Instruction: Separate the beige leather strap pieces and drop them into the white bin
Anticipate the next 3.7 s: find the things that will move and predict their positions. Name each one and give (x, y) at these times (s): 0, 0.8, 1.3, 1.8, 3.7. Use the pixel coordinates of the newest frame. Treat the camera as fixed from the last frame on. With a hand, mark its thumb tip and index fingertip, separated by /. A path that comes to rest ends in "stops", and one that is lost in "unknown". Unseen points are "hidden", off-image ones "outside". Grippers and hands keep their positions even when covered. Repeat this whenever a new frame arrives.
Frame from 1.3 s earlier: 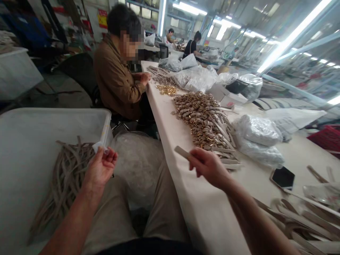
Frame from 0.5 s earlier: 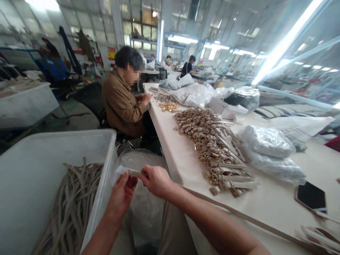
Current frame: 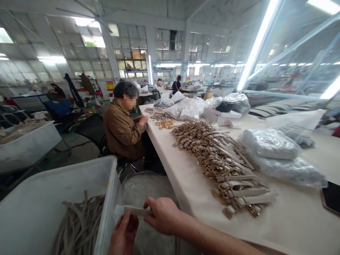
beige leather strap: (139, 212) outside outside outside outside
clear plastic sleeve: (118, 213) outside outside outside outside
left hand: (131, 215)/(128, 215) outside outside outside (60, 236)/(61, 229)
right hand: (146, 219)/(145, 210) outside/(85, 246) outside outside/(114, 252) outside

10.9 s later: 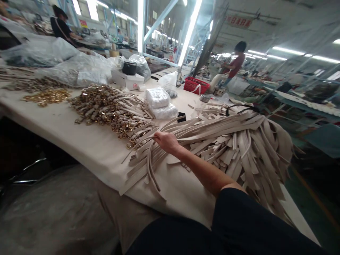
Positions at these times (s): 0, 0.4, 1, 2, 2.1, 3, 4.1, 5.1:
beige leather strap: (178, 135) (114, 209) (107, 227) (95, 214) (95, 214) (96, 219) (100, 243) (108, 223)
right hand: (154, 138)/(155, 139) (117, 215)/(125, 213) (28, 210)/(33, 218) (52, 175)/(52, 182) (51, 175)/(53, 182) (38, 181)/(46, 189) (20, 209)/(4, 227) (35, 249)/(53, 246)

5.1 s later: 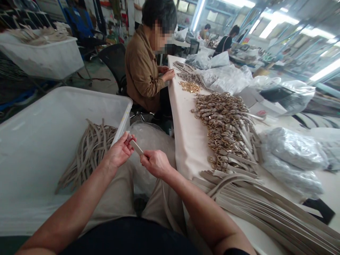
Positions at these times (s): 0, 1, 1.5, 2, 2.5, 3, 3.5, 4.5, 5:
beige leather strap: (164, 191) (119, 137) (111, 145) (102, 154) (100, 153) (107, 157) (122, 166) (139, 183) (141, 156)
clear plastic sleeve: (127, 136) (108, 126) (97, 138) (86, 149) (85, 150) (94, 151) (107, 159) (139, 183) (141, 156)
left hand: (127, 135)/(128, 136) (113, 153)/(114, 144) unknown
right hand: (142, 157)/(144, 164) (118, 148)/(119, 132) unknown

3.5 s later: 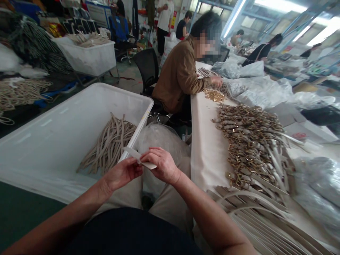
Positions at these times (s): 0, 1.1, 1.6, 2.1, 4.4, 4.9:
beige leather strap: (143, 162) (157, 182) (161, 156) (143, 196) hidden hidden
clear plastic sleeve: (132, 152) (157, 182) (161, 156) (143, 196) hidden hidden
pair of beige leather straps: hidden hidden hidden hidden (195, 185) (179, 170)
left hand: (139, 158)/(139, 158) (155, 157)/(158, 155) unknown
right hand: (142, 165)/(142, 165) (164, 141)/(157, 140) (159, 142)/(152, 143) (178, 131)/(171, 132) (190, 185)/(185, 189) (166, 159)/(165, 164)

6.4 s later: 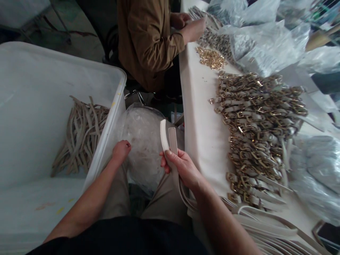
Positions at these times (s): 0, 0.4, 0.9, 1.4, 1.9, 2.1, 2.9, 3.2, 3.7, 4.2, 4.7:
pair of beige leather straps: (180, 181) (179, 182) (177, 191) (173, 189) (171, 189) (173, 187) (174, 180) (174, 179) (171, 195) (168, 188) (165, 201)
clear plastic sleeve: (127, 147) (125, 165) (131, 198) (135, 187) (139, 179) (144, 174) (150, 182) (151, 191) (122, 166) (119, 167) (118, 182)
left hand: (130, 146)/(130, 147) (132, 144)/(130, 146) (146, 182)/(143, 170) (143, 179)/(143, 162) (144, 176)/(140, 158) (147, 182)/(143, 158) (144, 219)/(146, 209) (147, 227)/(147, 223) (108, 153)/(106, 159) (111, 161)/(106, 161) (133, 193)/(135, 179)
right hand: (166, 149)/(160, 155) (164, 151)/(160, 155) (157, 162)/(150, 164) (149, 165)/(145, 169) (144, 168)/(141, 173) (150, 162)/(147, 164) (158, 152)/(153, 152) (159, 149)/(155, 150) (145, 178)/(148, 189) (149, 176)/(150, 188) (138, 190)/(141, 203)

